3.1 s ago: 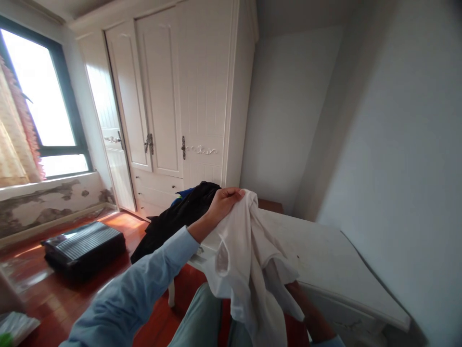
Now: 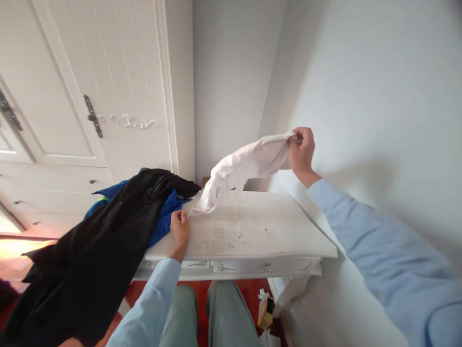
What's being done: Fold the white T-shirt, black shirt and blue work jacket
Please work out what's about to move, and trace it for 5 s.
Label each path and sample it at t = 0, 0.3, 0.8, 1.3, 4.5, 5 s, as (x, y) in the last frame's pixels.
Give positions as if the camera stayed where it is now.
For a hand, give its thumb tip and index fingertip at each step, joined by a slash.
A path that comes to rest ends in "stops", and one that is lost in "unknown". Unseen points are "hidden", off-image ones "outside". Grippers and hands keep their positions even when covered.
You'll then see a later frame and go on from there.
white T-shirt: (240, 167) (235, 223) (231, 220) (240, 207) (218, 253) (238, 246)
right hand: (292, 140)/(288, 136) (270, 275)/(270, 280) (260, 216)/(255, 208) (261, 161)/(262, 158) (262, 213)/(262, 215) unknown

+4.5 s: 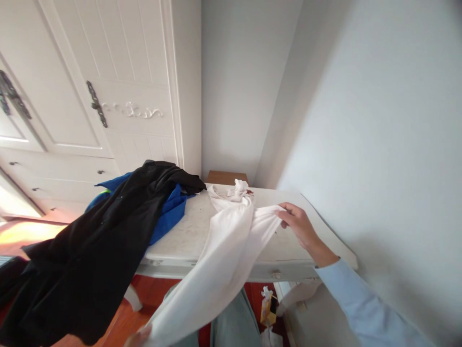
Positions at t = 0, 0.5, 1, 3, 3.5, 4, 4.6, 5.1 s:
white T-shirt: (222, 256) (245, 255) (293, 253) hidden (231, 236) (230, 237) (232, 237) (236, 233)

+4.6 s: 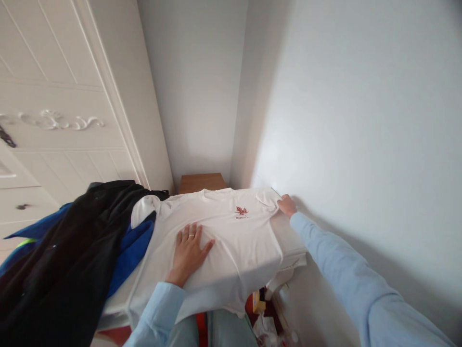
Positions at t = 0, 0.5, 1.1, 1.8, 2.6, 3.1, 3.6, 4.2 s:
white T-shirt: (213, 249) (217, 244) (215, 247) (206, 250) (201, 251) stops
left hand: (210, 239)/(199, 226) (218, 211)/(214, 202) (220, 202)/(212, 199) (244, 211)/(236, 202) (237, 207)/(234, 197) (236, 210)/(236, 203) (233, 207)/(234, 200) (234, 205)/(235, 206)

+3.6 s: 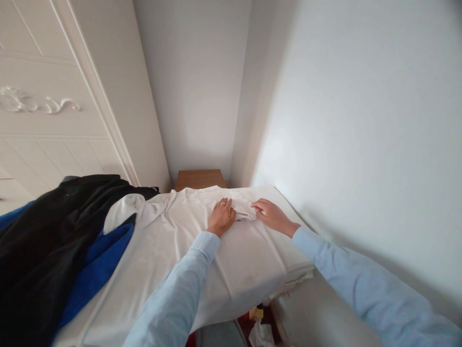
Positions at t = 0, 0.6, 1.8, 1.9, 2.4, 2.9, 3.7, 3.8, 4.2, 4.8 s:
white T-shirt: (191, 258) (192, 257) (199, 260) (200, 262) (210, 257) (215, 254) (212, 261) (213, 262) (209, 270) (207, 275)
left hand: (231, 208)/(232, 199) (232, 206)/(234, 207) (230, 209)/(231, 213) (229, 209)/(231, 214) (161, 213)/(163, 203) (127, 209)/(130, 204) (142, 243)/(153, 232) (147, 251)/(157, 241) (149, 255)/(152, 241) (155, 252)/(153, 231)
right hand: (255, 211)/(249, 211) (243, 217)/(240, 221) (245, 202)/(241, 197) (247, 202)/(243, 197) (250, 201)/(244, 199) (254, 195)/(245, 190) (165, 212)/(165, 204) (149, 227)/(150, 214) (156, 204)/(157, 207) (192, 214)/(195, 214)

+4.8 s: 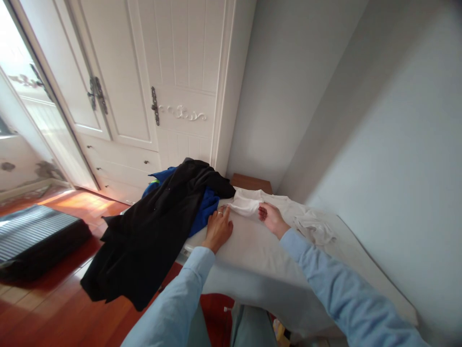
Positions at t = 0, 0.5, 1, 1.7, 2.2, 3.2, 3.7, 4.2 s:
left hand: (229, 221)/(229, 207) (229, 220)/(227, 205) (228, 220)/(230, 214) (228, 219)/(228, 217) (230, 220)/(230, 212) (247, 208)/(247, 200) (249, 204)/(246, 199) (265, 272)/(269, 264)
right hand: (257, 206)/(261, 207) (246, 207)/(253, 206) (262, 215)/(267, 208) unknown

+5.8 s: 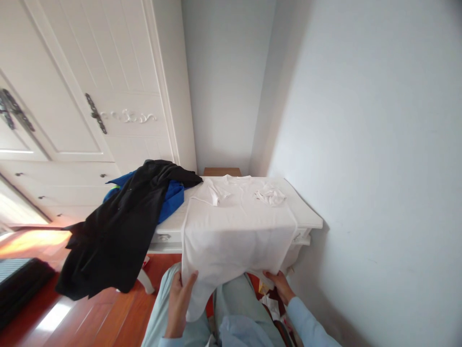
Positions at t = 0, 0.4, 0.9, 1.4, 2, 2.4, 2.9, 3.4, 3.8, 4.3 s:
white T-shirt: (237, 231) (238, 236) (243, 223) (248, 206) (240, 203) (241, 205) (239, 206) (241, 212) (241, 209) (240, 208)
left hand: (195, 268)/(191, 270) (195, 283)/(189, 276) unknown
right hand: (264, 272)/(264, 268) (289, 288)/(283, 281) unknown

